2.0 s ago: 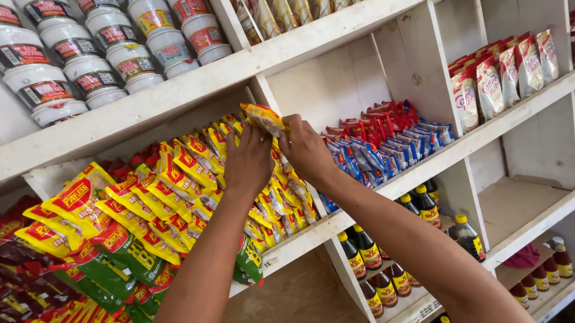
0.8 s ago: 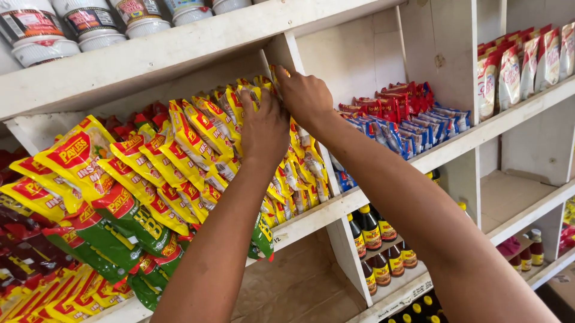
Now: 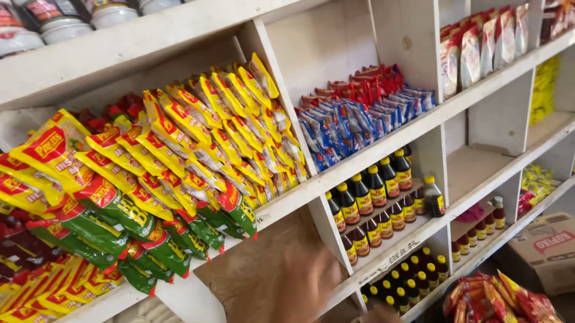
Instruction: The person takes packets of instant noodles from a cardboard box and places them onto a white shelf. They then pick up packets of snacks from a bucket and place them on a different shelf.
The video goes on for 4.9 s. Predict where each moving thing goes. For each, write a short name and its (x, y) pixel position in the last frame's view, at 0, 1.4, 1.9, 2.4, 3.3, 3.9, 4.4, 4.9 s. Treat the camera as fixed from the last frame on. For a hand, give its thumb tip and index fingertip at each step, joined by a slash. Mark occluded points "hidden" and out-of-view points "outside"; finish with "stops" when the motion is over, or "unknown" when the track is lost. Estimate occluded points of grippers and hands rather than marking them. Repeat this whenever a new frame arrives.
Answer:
red Ho-Mi noodle packet: hidden hidden hidden hidden (484, 279) (480, 286) (478, 259) (454, 246)
right hand: (358, 306)/(362, 308) outside unknown

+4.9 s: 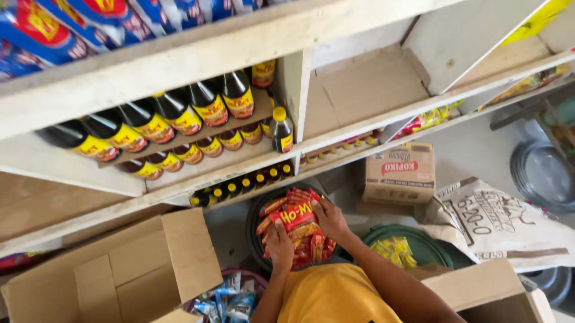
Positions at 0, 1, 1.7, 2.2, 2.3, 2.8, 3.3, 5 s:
red Ho-Mi noodle packet: (296, 221) (283, 218) (206, 182) outside outside outside outside outside
left hand: (278, 221)/(284, 226) (279, 224)/(280, 220) (204, 204)/(203, 190) outside outside outside outside unknown
right hand: (314, 202)/(318, 213) (297, 188)/(298, 193) (236, 191)/(227, 168) (38, 103)/outside outside outside outside unknown

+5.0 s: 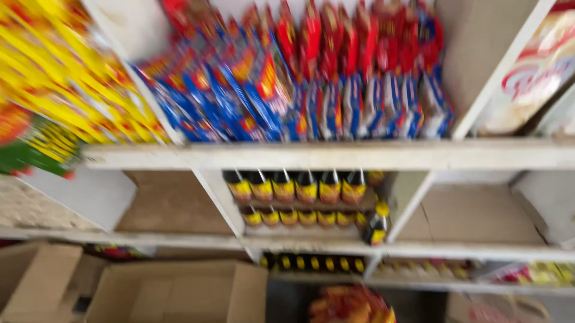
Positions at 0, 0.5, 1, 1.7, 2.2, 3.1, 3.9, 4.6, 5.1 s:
red Ho-Mi noodle packet: hidden outside outside outside (339, 317) (334, 309) (343, 315) (336, 314) (337, 305)

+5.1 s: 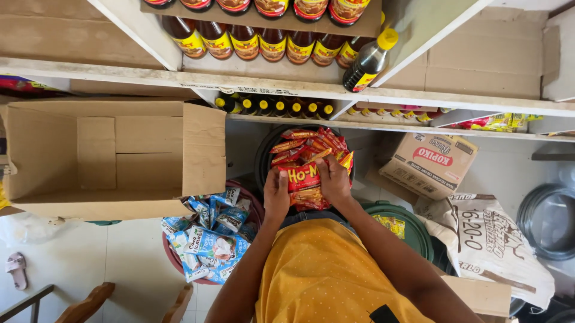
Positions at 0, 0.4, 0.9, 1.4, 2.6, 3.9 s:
red Ho-Mi noodle packet: (304, 181) (305, 168) (280, 135) (263, 79) hidden hidden
left hand: (282, 173)/(286, 172) (285, 171)/(282, 162) (275, 157)/(270, 138) (258, 121)/(244, 84) unknown
right hand: (318, 160)/(322, 162) (325, 146)/(326, 152) (302, 167)/(298, 139) (299, 123)/(293, 84) unknown

